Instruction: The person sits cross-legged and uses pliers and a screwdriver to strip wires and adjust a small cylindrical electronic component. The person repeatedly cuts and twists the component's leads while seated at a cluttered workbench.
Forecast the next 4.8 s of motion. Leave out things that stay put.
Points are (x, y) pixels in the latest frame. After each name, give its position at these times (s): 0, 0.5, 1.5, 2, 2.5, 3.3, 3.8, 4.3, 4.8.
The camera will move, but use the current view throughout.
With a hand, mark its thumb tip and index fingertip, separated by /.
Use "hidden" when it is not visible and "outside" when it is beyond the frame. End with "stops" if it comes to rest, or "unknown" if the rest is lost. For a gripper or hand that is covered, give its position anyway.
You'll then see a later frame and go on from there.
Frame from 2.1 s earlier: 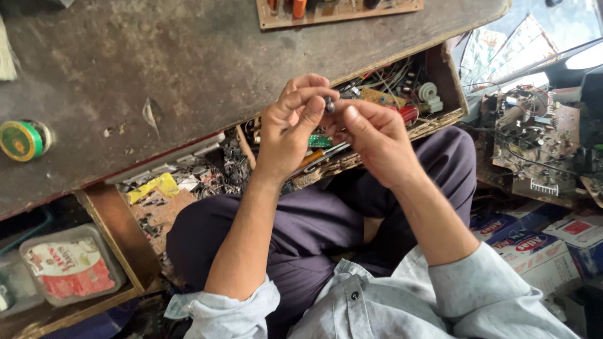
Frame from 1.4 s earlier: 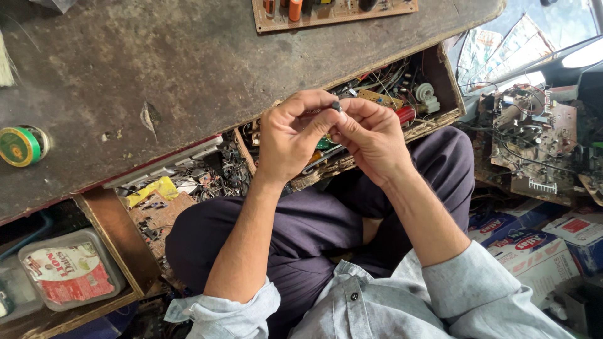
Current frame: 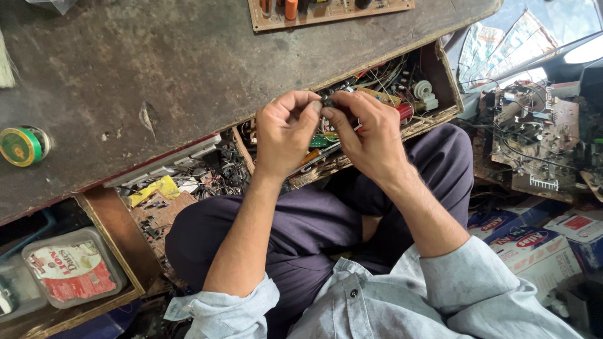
small black cylindrical electronic component: (326, 102) (327, 104) (332, 105) (340, 106) (335, 108) (332, 104) (330, 101) (333, 101) (294, 84)
left hand: (317, 101)/(322, 101) (318, 103)/(316, 99) (328, 109)/(331, 92) (335, 114)/(341, 94) (335, 114)/(332, 102) (331, 107)/(330, 102) (334, 107)/(329, 99) (333, 107)/(329, 103) (292, 94)/(288, 74)
right hand: (327, 110)/(333, 99) (327, 114)/(332, 105) (346, 118)/(331, 118) (345, 114)/(347, 97) (338, 117)/(344, 102) (337, 109)/(335, 103) (337, 107)/(338, 103) (343, 103)/(343, 100) (338, 102)/(335, 104)

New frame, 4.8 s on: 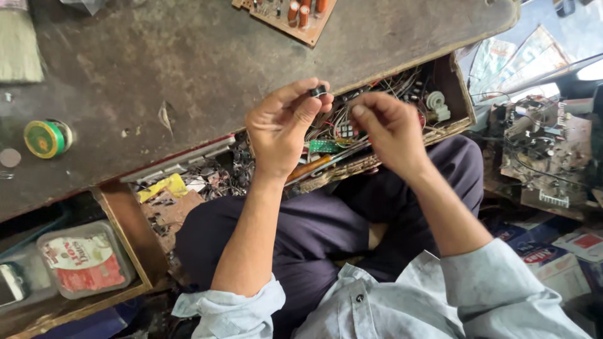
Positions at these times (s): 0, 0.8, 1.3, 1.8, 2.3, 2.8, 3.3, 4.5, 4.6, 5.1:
small black cylindrical electronic component: (318, 91) (317, 100) (333, 100) (330, 101) (301, 84) (293, 85) (296, 86) (297, 89) (300, 90) (308, 94)
wire-cutting pliers with red and yellow handles: (377, 111) (377, 111) (377, 111) (377, 111) (377, 111) (377, 111) (377, 111) (401, 109) (385, 114) (360, 105)
left hand: (315, 101)/(313, 82) (313, 107)/(311, 95) (326, 113)/(325, 94) (327, 112)/(323, 95) (296, 90)/(296, 71) (287, 88)/(290, 70) (291, 91)/(293, 72) (291, 95)/(299, 77) (294, 96)/(301, 79) (307, 96)/(313, 81)
right hand: (356, 111)/(352, 113) (338, 122)/(336, 109) (339, 109)/(336, 92) (343, 109)/(340, 88) (412, 107)/(410, 91) (350, 151)/(350, 143) (346, 159)/(350, 141) (391, 147)/(396, 86) (390, 150)/(398, 80) (364, 140)/(370, 58)

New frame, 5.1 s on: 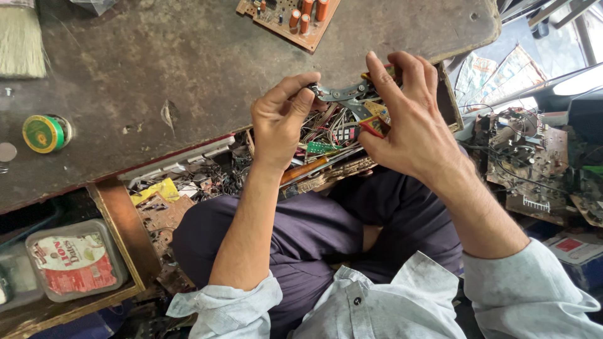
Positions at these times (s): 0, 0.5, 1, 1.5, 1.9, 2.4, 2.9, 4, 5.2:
small black cylindrical electronic component: (313, 89) (314, 91) (311, 89) (309, 92) (305, 85) (311, 86) (310, 90) (301, 86) (303, 87)
wire-cutting pliers with red and yellow handles: (363, 100) (363, 99) (361, 98) (364, 85) (364, 95) (359, 93) (363, 96) (399, 110) (401, 100)
left hand: (311, 92)/(317, 77) (314, 93)/(318, 80) (312, 91)/(314, 78) (307, 92)/(313, 78) (301, 88)/(303, 72) (309, 94)/(307, 78) (312, 95)/(311, 83) (299, 91)/(301, 72) (302, 94)/(301, 78)
right hand: (366, 135)/(373, 55) (365, 132)/(367, 62) (369, 123)/(368, 69) (362, 108)/(345, 94) (371, 126)/(380, 56) (369, 126)/(375, 50) (372, 119)/(371, 69) (376, 125)/(397, 82) (334, 157)/(337, 158)

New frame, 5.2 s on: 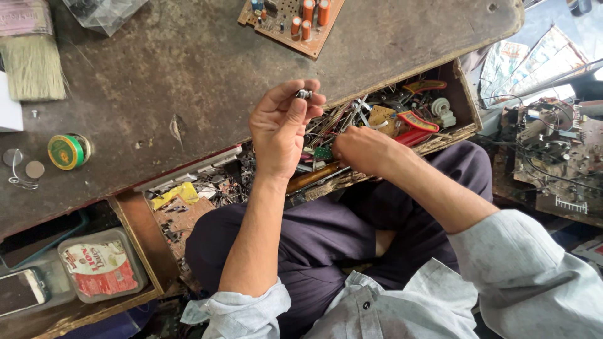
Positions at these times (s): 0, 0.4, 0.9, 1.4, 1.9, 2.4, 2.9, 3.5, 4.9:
small black cylindrical electronic component: (303, 94) (298, 95) (303, 94) (310, 97) (308, 94) (301, 94) (312, 99) (308, 99) (292, 90)
thin metal screwdriver: hidden (350, 141) (338, 123) (337, 119) (335, 115) (336, 111) (349, 105) (334, 121) (363, 109)
left hand: (303, 101)/(301, 84) (295, 101)/(299, 84) (298, 98)/(304, 82) (303, 100)/(312, 87) (303, 99)/(309, 84) (296, 98)/(301, 83) (309, 106)/(307, 93) (306, 107)/(310, 89) (287, 96)/(293, 79)
right hand: (343, 160)/(346, 160) (352, 154)/(345, 142) (347, 133)/(339, 124) (344, 122)/(335, 122) (340, 118)/(332, 123) (338, 115)/(329, 118) (355, 113)/(337, 114) (338, 128)/(326, 123) (370, 115)/(353, 121)

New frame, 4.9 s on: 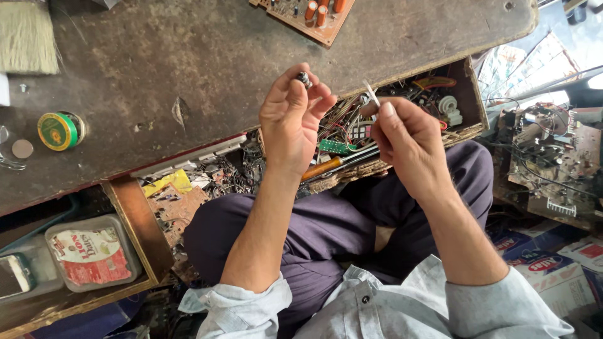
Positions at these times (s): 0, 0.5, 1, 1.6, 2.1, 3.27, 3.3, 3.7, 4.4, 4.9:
small black cylindrical electronic component: (303, 79) (312, 82) (318, 79) (329, 83) (335, 89) (339, 92) (340, 92) (333, 86) (329, 83) (327, 83)
wire-cutting pliers with red and yellow handles: (422, 96) (422, 96) (424, 100) (440, 103) (391, 119) (379, 109) (379, 109) (378, 110) (382, 104) (381, 102)
thin metal screwdriver: (377, 103) (366, 122) hidden hidden hidden hidden hidden hidden hidden hidden
left hand: (298, 86)/(305, 68) (310, 90)/(310, 71) (318, 90)/(307, 67) (329, 93)/(323, 67) (338, 98)/(333, 75) (340, 99)/(342, 82) (341, 99)/(342, 82) (334, 97)/(332, 78) (319, 87)/(328, 76) (320, 84)/(327, 81)
right hand: (385, 109)/(366, 115) (365, 132)/(364, 125) (404, 125)/(419, 90) (422, 130)/(442, 73) (389, 161)/(408, 88) (384, 146)/(389, 85) (384, 146)/(389, 86) (382, 137)/(388, 91) (380, 136)/(404, 67) (386, 134)/(398, 64)

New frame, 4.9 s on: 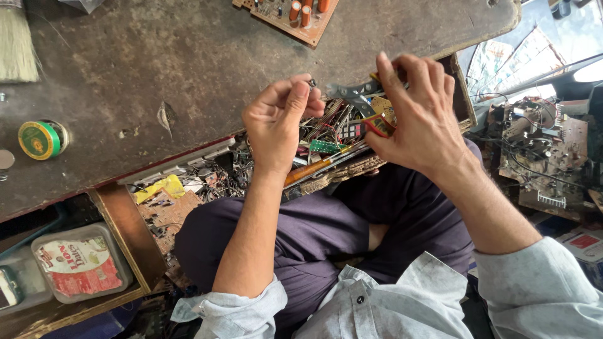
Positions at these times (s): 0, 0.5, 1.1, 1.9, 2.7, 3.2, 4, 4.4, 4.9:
small black cylindrical electronic component: (311, 83) (322, 91) (330, 95) (314, 95) (318, 94) (313, 92) (318, 91) stops
wire-cutting pliers with red and yellow handles: (366, 100) (356, 131) (356, 131) (356, 131) (361, 129) (394, 114) (367, 110) (364, 107) (363, 107)
left hand: (304, 84)/(311, 80) (322, 102)/(316, 89) (331, 108)/(324, 99) (309, 100)/(312, 84) (309, 101)/(316, 81) (303, 94)/(313, 75) (312, 95)/(317, 80) (318, 100)/(318, 82) (322, 102)/(322, 86)
right hand: (372, 131)/(381, 62) (345, 115)/(345, 107) (339, 101)/(337, 91) (370, 78)/(371, 72) (349, 149)/(351, 107) (403, 125)/(389, 107) (367, 148)/(384, 71) (365, 158)/(376, 75) (366, 153)/(374, 71)

